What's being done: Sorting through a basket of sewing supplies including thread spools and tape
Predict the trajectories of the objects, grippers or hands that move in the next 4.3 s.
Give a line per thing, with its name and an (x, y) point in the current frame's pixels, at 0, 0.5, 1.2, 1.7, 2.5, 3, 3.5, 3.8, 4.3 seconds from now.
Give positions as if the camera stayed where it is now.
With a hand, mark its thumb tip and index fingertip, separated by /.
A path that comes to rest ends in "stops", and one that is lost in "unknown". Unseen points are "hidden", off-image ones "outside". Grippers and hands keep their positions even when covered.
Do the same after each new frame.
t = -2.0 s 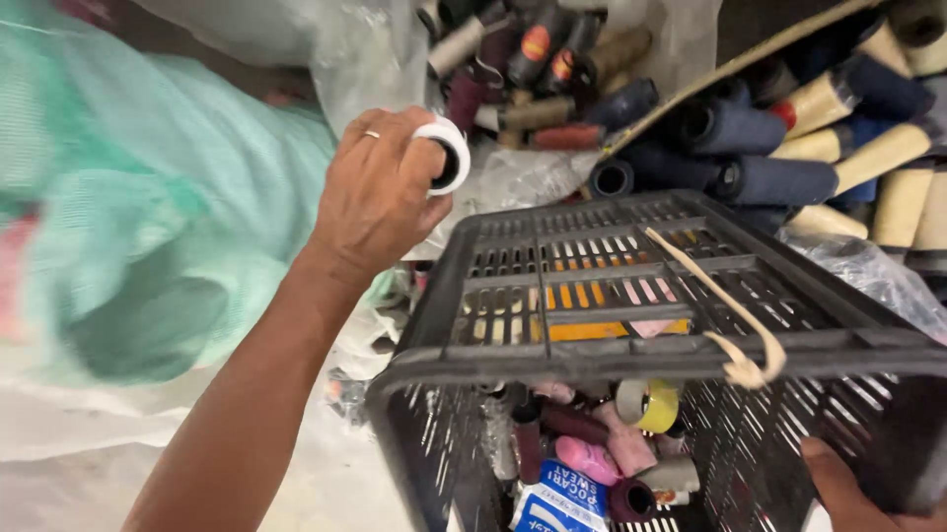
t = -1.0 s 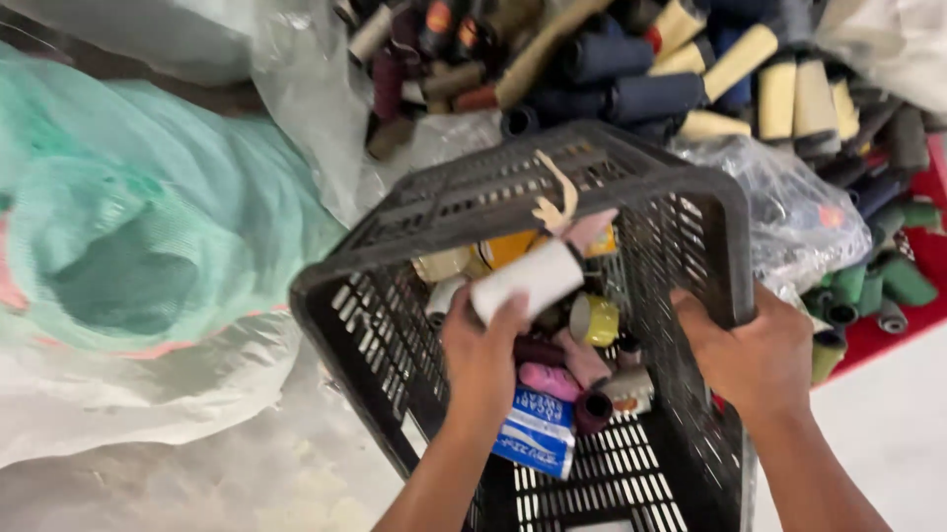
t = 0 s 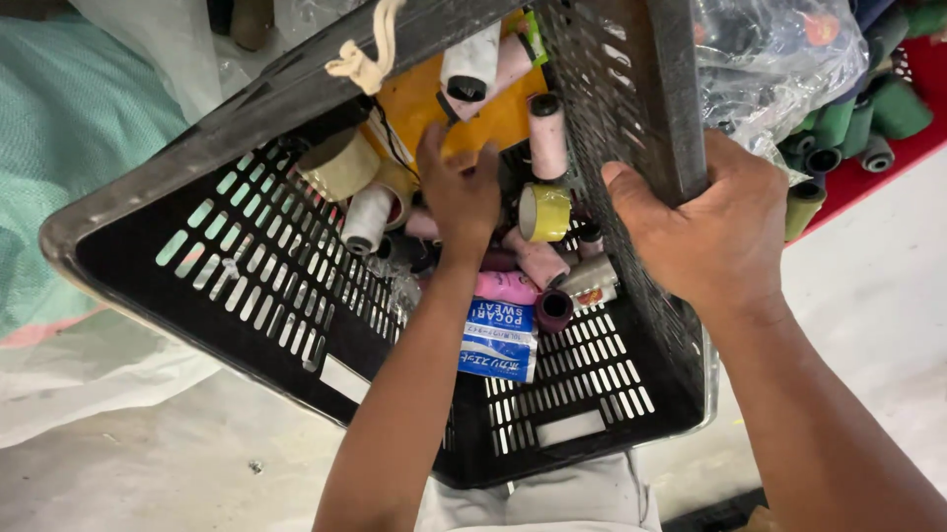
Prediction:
black plastic basket: (429, 244) (433, 241) (417, 246) (429, 256) (483, 268) (431, 250) (445, 241) (442, 238) (427, 244)
white thread spool: (471, 62) (484, 73) (477, 77) (474, 73) (477, 71) (479, 83) (488, 90) (486, 91) (469, 106)
thick light pink thread spool: (537, 259) (540, 258) (512, 236) (518, 243) outside hidden hidden hidden hidden
grey and pink thread spools: (590, 273) (591, 270) (583, 272) (579, 281) (584, 299) (591, 298) (600, 282) stops
olive brown thread spool: hidden hidden (459, 207) (451, 210) (449, 217) (448, 224) (465, 213) (462, 209) (446, 215)
dusty pink thread spool: (423, 225) (433, 224) (431, 226) (419, 231) (420, 239) (424, 245) (439, 232) (437, 231) (418, 238)
slim maroon thread spool: hidden hidden (469, 256) (466, 264) (463, 275) (468, 268) (473, 261) (472, 261) (455, 267)
thick maroon thread spool: (553, 310) (555, 306) (549, 315) (547, 317) (546, 339) hidden hidden hidden hidden
dark grey thread spool with wrapper: hidden hidden (397, 254) (395, 260) (383, 269) (392, 265) (402, 259) (399, 259) (379, 268)
bright pink thread spool: (506, 287) (512, 283) (478, 283) (484, 293) (494, 307) (496, 298) (498, 287) (490, 287) (468, 294)
yellow tape roll: (545, 213) (548, 211) (542, 219) (518, 184) (536, 256) (531, 247) (527, 237) (525, 230) (515, 224)
left hand: (492, 149)/(441, 125) (514, 158)/(498, 166) (562, 269)/(567, 262) (522, 279)/(489, 224) outside (557, 294)/(561, 255) (591, 265)/(591, 241) (586, 305)/(594, 241) (588, 312)/(594, 252)
right hand: (624, 173)/(651, 180) (625, 171)/(653, 186) (615, 161)/(648, 182) (611, 163)/(642, 182) (623, 162)/(666, 177) (627, 176)/(657, 193) (627, 185)/(638, 180) (625, 189)/(639, 186) (625, 196)/(639, 193)

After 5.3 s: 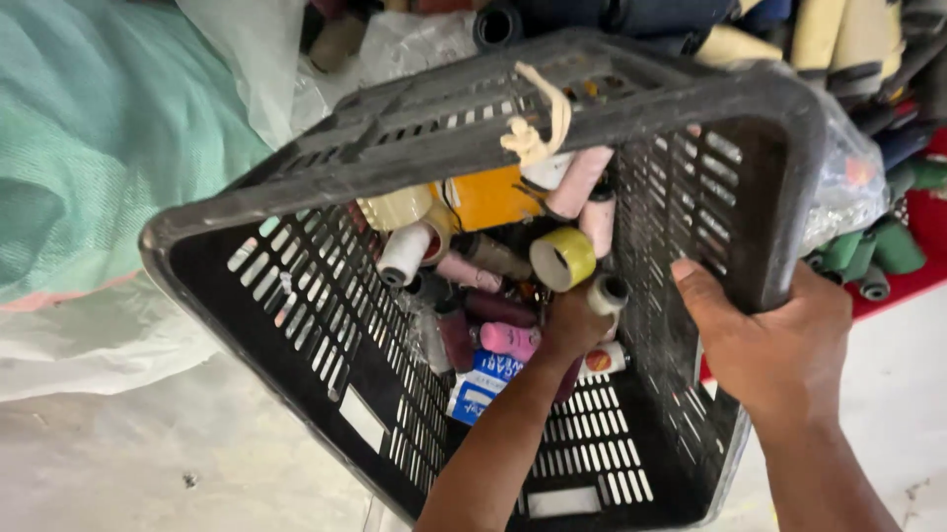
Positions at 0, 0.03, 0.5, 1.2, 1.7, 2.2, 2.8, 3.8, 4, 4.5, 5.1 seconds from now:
black plastic basket: (496, 288) (495, 289) (497, 295) (537, 323) (541, 283) (539, 292) (534, 301) (520, 299) (516, 294) (506, 291) (503, 292)
white thread spool: (545, 171) (547, 170) (545, 179) (569, 180) (559, 175) (551, 182) (560, 175) (559, 165) (559, 163) (570, 157) (575, 152)
black thread spool: hidden hidden hidden hidden hidden hidden (497, 325) (392, 191) (391, 185) (401, 176) (413, 163)
olive brown thread spool: (500, 257) (500, 255) (499, 266) (512, 281) (509, 259) (498, 269) hidden (508, 274) (511, 271) (515, 268) (532, 272)
dusty pink thread spool: (468, 272) (469, 270) (468, 282) (485, 297) (480, 274) (471, 282) hidden (495, 294) (493, 297) (487, 304) (483, 310)
slim maroon thread spool: (500, 310) (500, 307) (500, 318) (519, 336) (513, 312) (505, 319) hidden (515, 322) (520, 322) (526, 311) (541, 335)
thick maroon thread spool: (568, 380) (569, 377) (568, 385) (588, 406) (580, 374) (570, 380) (580, 390) (572, 384) (569, 383) (584, 381) (587, 381)
dark grey thread spool with wrapper: (426, 293) (426, 291) (426, 303) (445, 317) hidden hidden hidden hidden hidden hidden hidden
bright pink thread spool: (509, 340) (510, 339) (508, 349) (535, 371) (530, 344) (519, 351) hidden (523, 353) (520, 352) (535, 349) (537, 363)
right hand: (695, 278)/(718, 289) (696, 277)/(718, 283) (694, 281)/(711, 278) (707, 280)/(727, 297) (711, 271)/(726, 275) (710, 278)/(732, 292) (704, 273)/(726, 276) (698, 269)/(716, 263) stops

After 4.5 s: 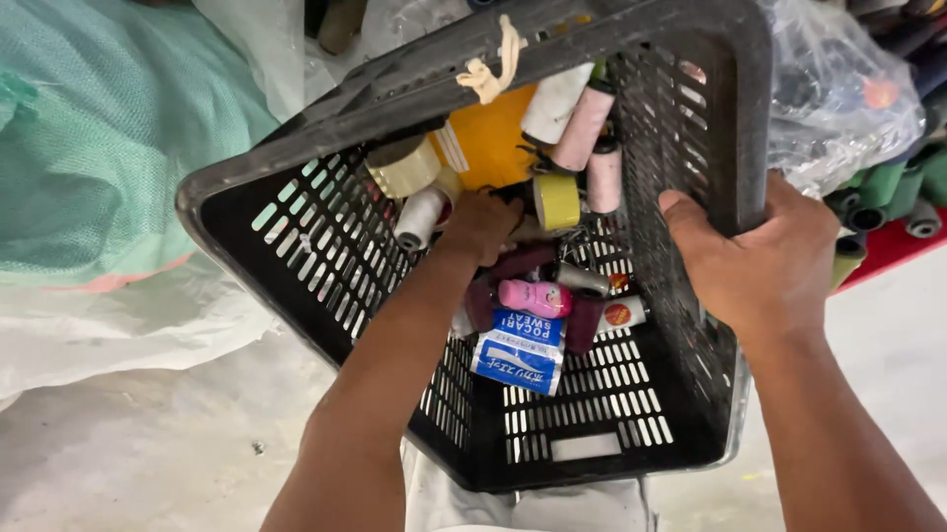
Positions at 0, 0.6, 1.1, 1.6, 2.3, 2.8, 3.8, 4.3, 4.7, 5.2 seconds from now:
black plastic basket: (503, 244) (499, 244) (497, 246) (499, 240) (521, 255) (521, 243) (521, 251) (512, 243) (518, 262) (522, 263)
white thread spool: (555, 103) (557, 98) (564, 86) (538, 92) (539, 139) (538, 136) (537, 139) (538, 136) (541, 138) (546, 138)
black thread spool: (392, 139) (401, 124) (411, 125) hidden hidden hidden (406, 131) hidden hidden hidden
olive brown thread spool: (525, 231) (537, 229) (559, 128) (543, 262) hidden hidden hidden hidden outside outside
dusty pink thread spool: (493, 262) (492, 271) (576, 206) (538, 140) (498, 226) (499, 219) (505, 227) (506, 219) (523, 218) (519, 229)
slim maroon thread spool: (524, 262) (538, 282) hidden hidden (491, 265) (533, 259) (581, 253) (499, 261) (402, 283) (313, 297)
plastic-wrapped black thread spool: hidden hidden hidden hidden hidden hidden hidden (557, 255) (533, 288) (505, 304)
thick maroon thread spool: (583, 324) (585, 323) (594, 326) (598, 318) (578, 333) (578, 321) (580, 323) (583, 322) (584, 347) (589, 350)
bright pink thread spool: (534, 297) (537, 309) (543, 309) (536, 313) (527, 317) (540, 304) (557, 323) hidden hidden hidden
yellow tape roll: (556, 201) (550, 191) hidden hidden (564, 242) (564, 234) (614, 248) (623, 254) (628, 263) (634, 266)
left hand: (494, 244)/(503, 213) (509, 262)/(512, 222) (569, 185)/(546, 139) (530, 324)/(538, 240) (243, 58)/outside (525, 275)/(517, 243) (582, 288)/(559, 256) (570, 283)/(537, 237) (486, 308)/(451, 235) (452, 335)/(395, 214)
right hand: (682, 205)/(703, 205) (683, 200)/(706, 203) (682, 199)/(705, 214) (687, 198)/(709, 208) (698, 207)/(719, 219) (693, 202)/(708, 205) (690, 202)/(704, 204) (683, 198)/(704, 202) (690, 201)/(721, 220) (693, 205)/(722, 227)

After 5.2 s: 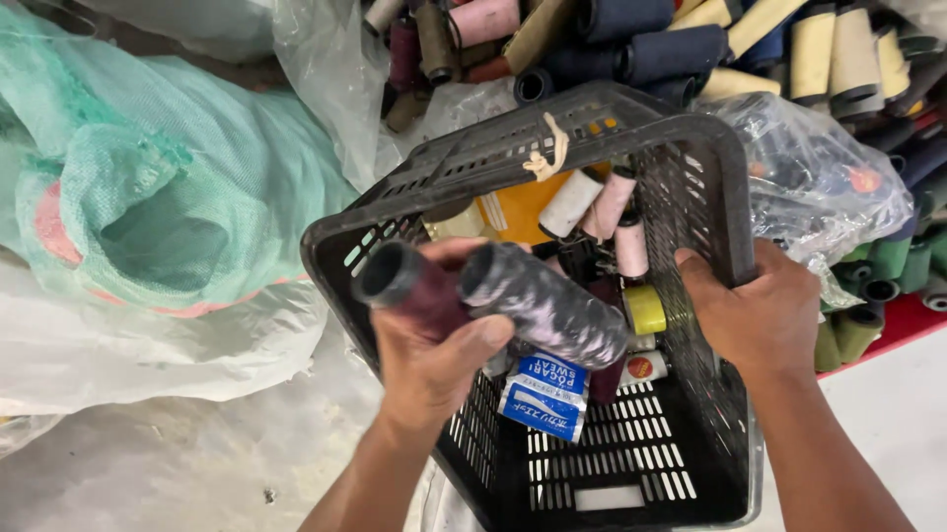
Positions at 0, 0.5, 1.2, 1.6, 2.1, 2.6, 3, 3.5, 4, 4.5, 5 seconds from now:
black plastic basket: (547, 303) (562, 314) (569, 312) (547, 302) (550, 302) (555, 305) (537, 289) (545, 288) (532, 286) (523, 284) (524, 290)
slim maroon thread spool: (414, 293) (221, 155) (430, 248) (437, 241) (449, 337) hidden hidden hidden hidden hidden hidden
plastic-wrapped black thread spool: (547, 306) (371, 113) (597, 283) (476, 204) hidden hidden hidden hidden hidden hidden hidden
thick maroon thread spool: (605, 381) (613, 377) (619, 378) (616, 369) (613, 369) (614, 372) (614, 353) (615, 347) (632, 370) (615, 370) (623, 382)
dark grey thread spool with wrapper: (488, 303) (491, 309) (497, 306) (500, 304) (497, 300) (496, 304) (506, 294) (515, 286) (500, 290) (496, 291) (504, 291)
bright pink thread spool: hidden (597, 329) (599, 325) (600, 323) (599, 321) (597, 326) (607, 310) (599, 325) (585, 312) stops
yellow tape roll: (644, 309) (652, 313) (663, 311) (654, 307) (651, 307) (651, 311) (648, 299) (646, 293) (636, 297) stops
left hand: (508, 328)/(475, 240) (308, 161)/(267, 59) (544, 337)/(549, 200) (446, 214)/(446, 208) (405, 296)/(451, 275) unknown
right hand: (692, 259)/(717, 279) (692, 264)/(720, 286) (691, 266)/(715, 275) (689, 261)/(716, 275) (689, 266)/(716, 285) (696, 265)/(721, 283) (690, 260)/(711, 273) (694, 260)/(705, 263) (689, 257)/(698, 261) (686, 255)/(702, 263) (691, 252)/(707, 270)

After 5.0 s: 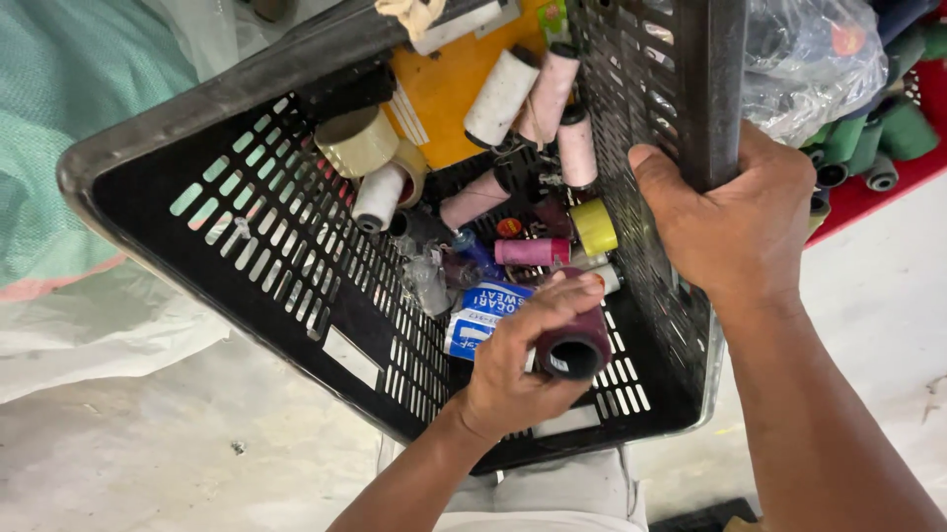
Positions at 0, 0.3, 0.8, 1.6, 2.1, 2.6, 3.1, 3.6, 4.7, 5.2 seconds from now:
black plastic basket: (444, 229) (442, 229) (480, 225) (487, 229) (468, 218) (461, 232) (473, 218) (499, 239) (448, 210) (455, 213)
black thread spool: (349, 92) (346, 90) hidden hidden (328, 101) (343, 105) (347, 106) hidden hidden hidden
dusty pink thread spool: (475, 199) (474, 199) (473, 196) (467, 205) (460, 194) (471, 190) (477, 186) (487, 192) (535, 183) (550, 61)
thick maroon thread spool: (573, 334) (574, 334) (320, 360) hidden hidden hidden hidden hidden hidden hidden
dark grey thread spool with wrapper: (417, 233) (415, 233) (412, 236) (408, 241) (424, 234) (431, 243) (437, 280) (117, 55) hidden hidden
bright pink thread spool: (531, 253) (531, 252) (535, 254) (526, 260) (515, 251) (525, 257) (532, 260) (542, 267) (544, 237) (540, 237)
yellow tape roll: (593, 228) (593, 226) (604, 227) (592, 236) (576, 224) (586, 231) (594, 234) (608, 242) (592, 212) (585, 213)
left hand: (602, 361)/(568, 319) (606, 366)/(562, 333) (220, 318)/(224, 219) outside (435, 255)/(422, 219) (438, 266)/(412, 248) (450, 330)/(433, 272) (141, 106)/outside (546, 210)/(521, 172) (531, 147)/(504, 122)
right hand: (654, 157)/(673, 179) (654, 158)/(673, 172) (660, 160)/(680, 172) (656, 177)/(675, 183) (640, 165)/(657, 162) (642, 165)/(665, 171) (651, 166)/(679, 184) (664, 171)/(692, 192) (647, 162)/(667, 160) (645, 163)/(666, 163)

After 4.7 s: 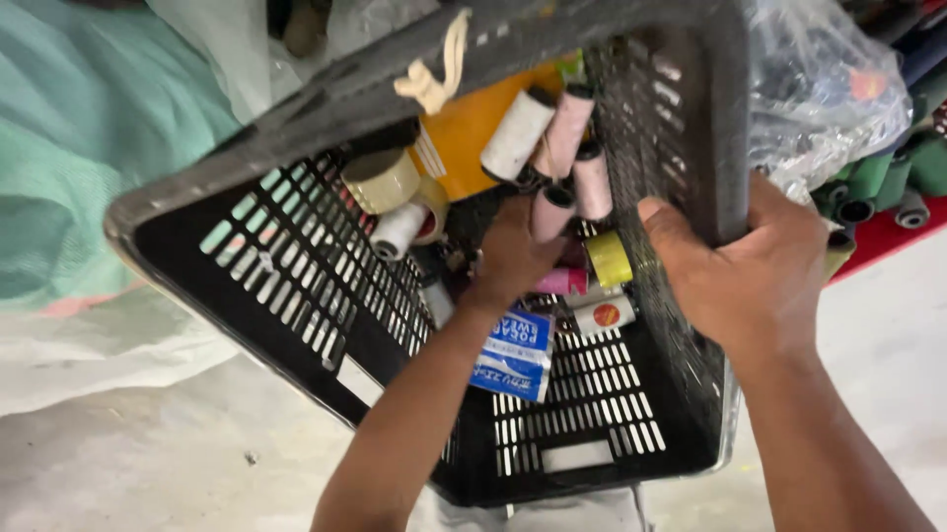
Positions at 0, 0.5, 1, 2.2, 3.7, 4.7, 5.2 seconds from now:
black plastic basket: (466, 251) (472, 254) (481, 252) (469, 265) (464, 264) (495, 271) (493, 266)
white thread spool: (518, 134) (513, 135) (512, 145) (512, 127) (501, 132) stops
dusty pink thread spool: (550, 214) (569, 113) (561, 120) (559, 134) (548, 139) stops
bright pink thread spool: (559, 281) (555, 280) (539, 281) (540, 286) (551, 323) (535, 331) (529, 320)
yellow tape roll: (608, 259) (601, 259) (599, 258) (601, 259) (592, 266) (591, 286) (582, 277)
left hand: (561, 241)/(537, 203) (548, 184)/(522, 159) (464, 221)/(451, 210) (561, 304)/(572, 269) (583, 262)/(566, 235) outside (482, 291)/(460, 262)
right hand: (664, 213)/(684, 212) (662, 214)/(683, 214) (664, 210)/(681, 199) (654, 215)/(668, 209) (654, 218)/(668, 217) (660, 221)/(690, 232) (658, 217)/(676, 217)

